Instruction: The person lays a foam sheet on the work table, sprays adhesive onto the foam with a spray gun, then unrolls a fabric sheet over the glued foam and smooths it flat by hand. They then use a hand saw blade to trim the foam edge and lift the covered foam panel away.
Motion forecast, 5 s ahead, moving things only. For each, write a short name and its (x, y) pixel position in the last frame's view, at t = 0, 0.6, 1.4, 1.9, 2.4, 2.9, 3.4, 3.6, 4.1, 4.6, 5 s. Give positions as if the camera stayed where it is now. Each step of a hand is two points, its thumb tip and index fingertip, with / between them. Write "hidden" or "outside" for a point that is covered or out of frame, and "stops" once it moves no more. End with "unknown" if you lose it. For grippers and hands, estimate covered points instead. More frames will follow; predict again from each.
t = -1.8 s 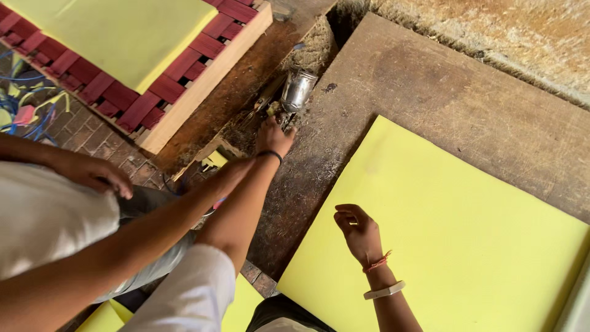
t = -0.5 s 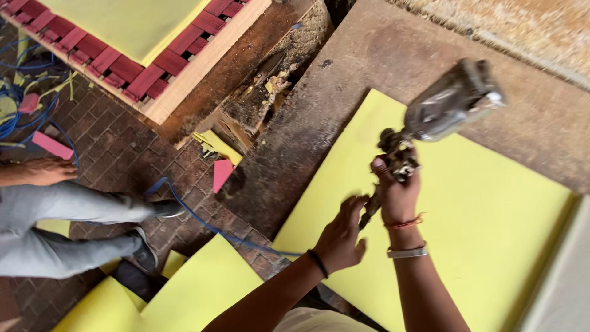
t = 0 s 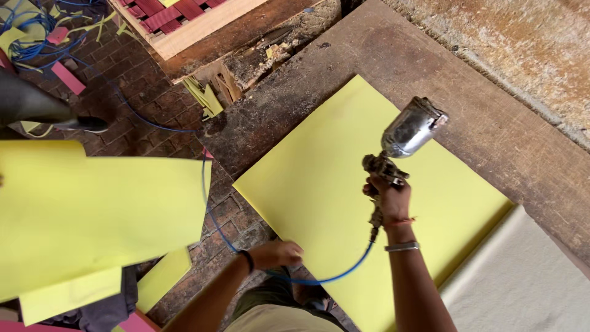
metal spray gun: (396, 148) (425, 123) (526, 214) (515, 282) (395, 302) (330, 187) (404, 237) (391, 260) (454, 254) (479, 253) (493, 298)
blue air hose: (272, 272) (234, 234) (280, 260) (284, 289) (266, 324) (214, 285) (265, 283) (281, 299) (284, 286) (286, 278) (302, 297)
left hand: (303, 260)/(303, 256) (264, 244)/(249, 247) (304, 270)/(294, 261) (307, 300)/(296, 286) outside/(278, 315) (242, 283)/(228, 276) (293, 293)/(283, 281) (304, 309)/(296, 295) (308, 290)/(298, 279) (309, 283)/(298, 273) (325, 305)/(316, 290)
right hand: (373, 177)/(374, 172) (395, 144)/(398, 145) (479, 220)/(485, 215) (465, 287)/(478, 274) (376, 323)/(381, 298) (320, 215)/(324, 200) (388, 262)/(395, 247) (380, 288)/(387, 265) (425, 270)/(437, 254) (438, 265)/(452, 250) (456, 306)/(466, 289)

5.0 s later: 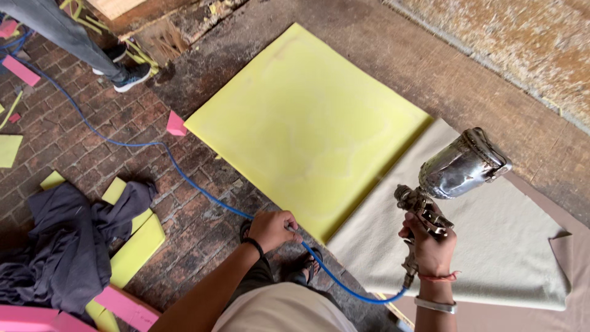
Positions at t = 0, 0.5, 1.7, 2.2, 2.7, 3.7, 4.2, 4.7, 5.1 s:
metal spray gun: (435, 188) (340, 182) (230, 34) (239, 44) (252, 49) (228, 32) stops
blue air hose: (277, 228) (228, 213) (140, 89) (142, 88) (151, 90) (156, 68) stops
left hand: (301, 239)/(291, 229) (261, 228)/(253, 217) (142, 174)/(142, 171) (148, 170)/(149, 166) (151, 158)/(156, 154) (231, 159)/(236, 157) (298, 202)/(303, 201) (341, 259)/(346, 259) (352, 273)/(357, 268)
right hand: (411, 212)/(419, 198) (334, 215)/(343, 198) (227, 62)/(247, 54) (238, 69)/(261, 66) (239, 92)/(264, 90) (267, 158)/(281, 154) (341, 237)/(352, 236) (373, 314)/(378, 314) (415, 305)/(422, 302)

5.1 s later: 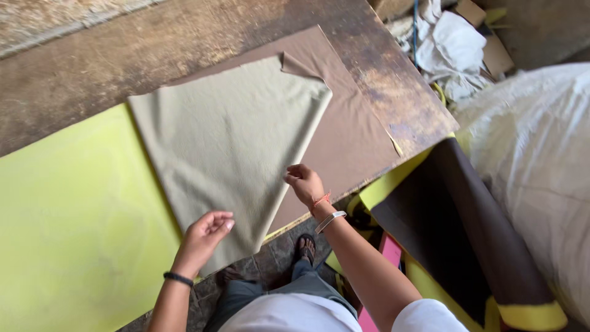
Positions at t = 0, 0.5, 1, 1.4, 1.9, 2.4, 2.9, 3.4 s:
mauve fabric sheet with beige backing: (258, 138) (258, 138) (268, 125) (262, 104) (253, 102) (237, 124) (221, 121) (212, 130)
left hand: (230, 227)/(231, 219) (235, 215)/(235, 211) (280, 188)/(272, 183) (219, 155)/(188, 155) (148, 174)/(131, 168) (182, 152)/(139, 166) (180, 154)/(164, 164) (157, 233)/(156, 239)
right hand: (286, 177)/(289, 169) (304, 140)/(305, 133) (273, 135)/(273, 135) (207, 151)/(202, 152) (171, 113)/(167, 115) (157, 152)/(154, 151) (168, 111)/(151, 109) (141, 62)/(125, 65)

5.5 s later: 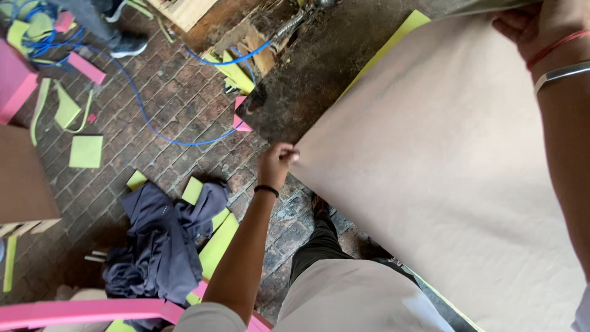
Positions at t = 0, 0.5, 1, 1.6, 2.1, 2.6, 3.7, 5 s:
mauve fabric sheet with beige backing: (461, 180) (429, 159) (452, 161) (467, 175) (493, 152) (403, 105) stops
left hand: (298, 150)/(293, 141) (295, 157)/(291, 150) (392, 219)/(406, 203) (379, 171)/(386, 149) (429, 121)/(448, 93) (428, 70)/(439, 43) (461, 125)/(468, 92) (325, 160)/(318, 132)

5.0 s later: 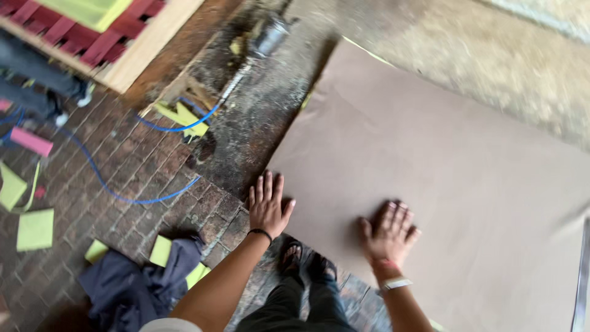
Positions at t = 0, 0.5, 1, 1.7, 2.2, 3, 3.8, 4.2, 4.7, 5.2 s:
metal spray gun: (259, 51) (259, 51) (259, 51) (259, 51) (259, 51) (259, 51) (274, 70) (301, 66) (287, 71) (289, 72)
blue air hose: (175, 129) (175, 129) (175, 129) (175, 129) (175, 129) (175, 129) (200, 163) (213, 158) (206, 161) (207, 160)
pink foam block: (202, 161) (202, 161) (202, 161) (202, 156) (158, 169) (135, 92) (212, 55) (267, 41) (275, 45) (275, 31)
left hand: (293, 202)/(280, 175) (270, 218)/(265, 204) (154, 230)/(154, 225) (167, 206)/(170, 201) (158, 216)/(157, 209) (137, 137)/(125, 113) (186, 63)/(193, 64) (244, 35)/(253, 46) (258, 44)/(260, 48) (258, 61)/(256, 20)
right hand: (365, 220)/(396, 202) (267, 137)/(289, 105) (162, 204)/(162, 190) (184, 166)/(192, 149) (152, 183)/(160, 165) (112, 122)/(141, 87) (255, 87)/(271, 100) (283, 99)/(292, 99) (269, 101)/(282, 104) (269, 106)/(276, 114)

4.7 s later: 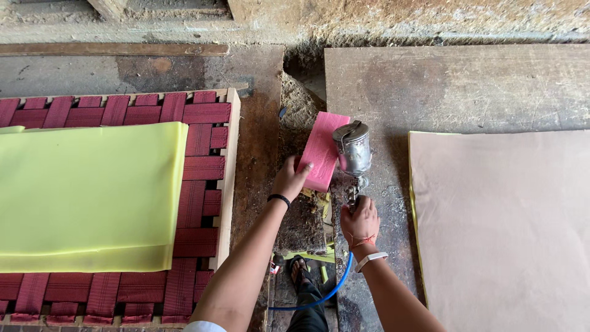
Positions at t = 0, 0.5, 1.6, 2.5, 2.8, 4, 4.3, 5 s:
metal spray gun: (355, 172) (354, 170) (326, 171) (338, 186) (348, 185) (349, 182) (349, 188) (349, 188)
blue air hose: (318, 302) (314, 299) (310, 297) (312, 315) (316, 311) (317, 306) (321, 300) (321, 300)
pink foam block: (323, 151) (318, 139) (293, 161) (306, 167) (313, 172) (319, 170) (320, 185) (320, 185)
left hand: (314, 162)/(303, 159) (316, 175)/(294, 138) (308, 194)/(280, 162) (310, 207)/(294, 175) (321, 201)/(306, 177) (323, 196)/(305, 169) (333, 214)/(325, 197) (482, 310)/(489, 287)
right hand: (344, 206)/(358, 201) (343, 208)/(352, 211) (320, 209)/(331, 205) (332, 226)/(337, 226) (339, 224)/(341, 222) (333, 220)/(347, 227) (361, 233)/(365, 241) (517, 319)/(514, 313)

